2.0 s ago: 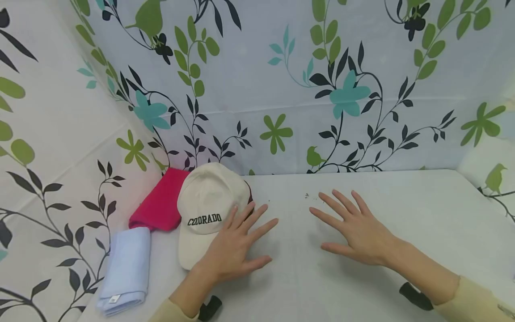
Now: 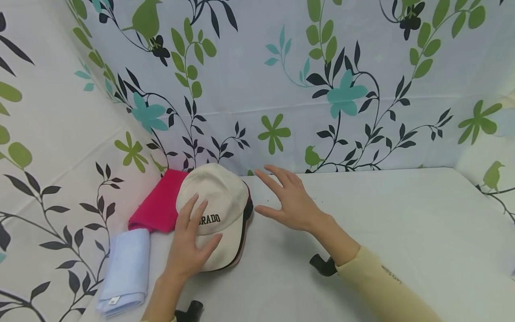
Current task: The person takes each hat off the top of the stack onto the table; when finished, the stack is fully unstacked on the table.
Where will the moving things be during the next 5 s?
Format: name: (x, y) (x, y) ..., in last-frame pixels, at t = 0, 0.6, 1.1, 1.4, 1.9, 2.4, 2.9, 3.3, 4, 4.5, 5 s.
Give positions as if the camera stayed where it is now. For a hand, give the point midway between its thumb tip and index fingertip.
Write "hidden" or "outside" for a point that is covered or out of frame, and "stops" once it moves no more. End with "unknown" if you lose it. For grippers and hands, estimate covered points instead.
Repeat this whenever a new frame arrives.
left hand: (210, 216) (188, 216) (178, 216) (177, 220) (178, 223) (179, 226) (180, 230) (180, 232) (180, 231) (180, 229) (183, 222)
right hand: (252, 189) (231, 184) (224, 181) (222, 180) (219, 181) (219, 184) (218, 185) (218, 187) (218, 185) (219, 180) (224, 172)

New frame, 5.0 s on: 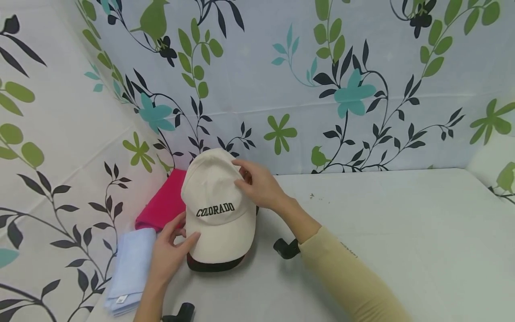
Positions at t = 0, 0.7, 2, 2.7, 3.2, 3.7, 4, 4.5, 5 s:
cream Colorado baseball cap: (220, 204) (235, 194) (269, 179) (288, 182) (297, 188) (299, 195) (299, 198) (298, 201) (298, 202)
left hand: (189, 222) (204, 211) (237, 194) (258, 197) (267, 203) (271, 211) (271, 215) (271, 218) (269, 219)
right hand: (230, 172) (248, 162) (286, 147) (304, 151) (313, 159) (315, 167) (314, 171) (313, 175) (312, 177)

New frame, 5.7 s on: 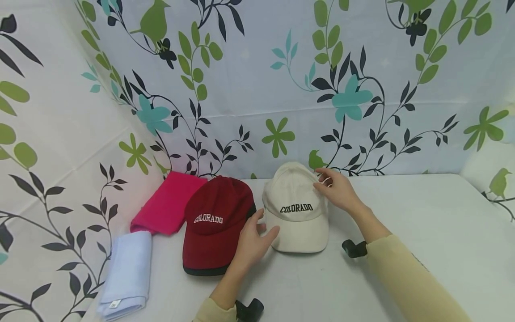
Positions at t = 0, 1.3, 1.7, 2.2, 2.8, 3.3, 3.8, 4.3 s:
left hand: (266, 217) (252, 217) (242, 223) (226, 226) (206, 225) (194, 223) (190, 224) (188, 225)
right hand: (312, 177) (302, 191) (297, 203) (295, 217) (292, 221) (289, 221) (286, 219) (283, 218)

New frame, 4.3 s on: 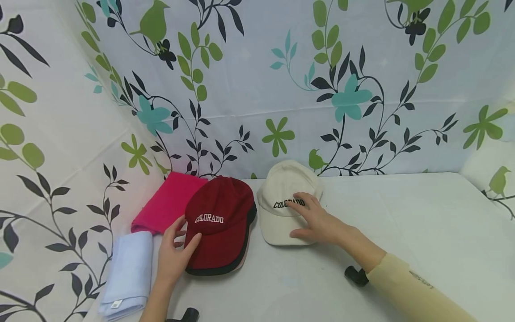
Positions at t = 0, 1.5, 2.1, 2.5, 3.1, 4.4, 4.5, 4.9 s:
right hand: (284, 217) (265, 200) (242, 199) (233, 198) (229, 198) (230, 195) (231, 194) (233, 190)

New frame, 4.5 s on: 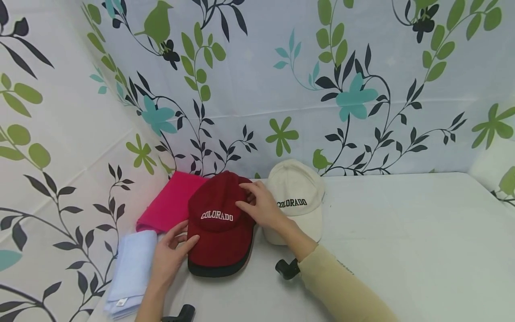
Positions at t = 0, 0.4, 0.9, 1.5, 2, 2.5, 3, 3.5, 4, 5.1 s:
dark red Colorado baseball cap: (221, 217) (222, 215) (224, 210) (237, 205) (253, 200) (273, 195) (288, 189) (306, 183) (322, 181) (354, 183)
left hand: (189, 227) (189, 225) (192, 220) (206, 217) (222, 214) (241, 209) (256, 204) (275, 196) (290, 193) (324, 198)
right hand: (234, 195) (236, 190) (239, 183) (255, 176) (272, 172) (293, 167) (308, 162) (327, 155) (343, 153) (374, 156)

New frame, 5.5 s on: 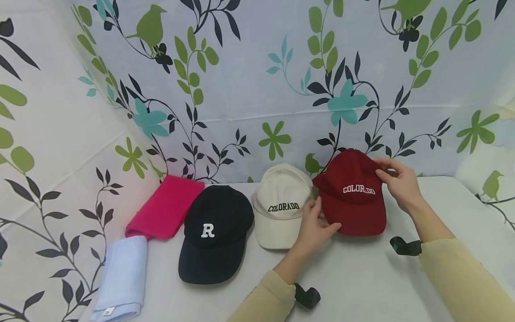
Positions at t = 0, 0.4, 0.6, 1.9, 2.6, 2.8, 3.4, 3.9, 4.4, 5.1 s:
dark red Colorado baseball cap: (352, 192) (354, 197) (355, 200) (355, 205) (354, 206) (354, 206) (353, 205) (352, 205) stops
left hand: (325, 209) (329, 214) (330, 217) (327, 216) (315, 215) (310, 217) (291, 223) (281, 227) (276, 229) (269, 230)
right hand: (371, 165) (371, 171) (371, 174) (368, 176) (351, 190) (350, 197) (348, 208) (347, 206) (344, 205) (340, 202)

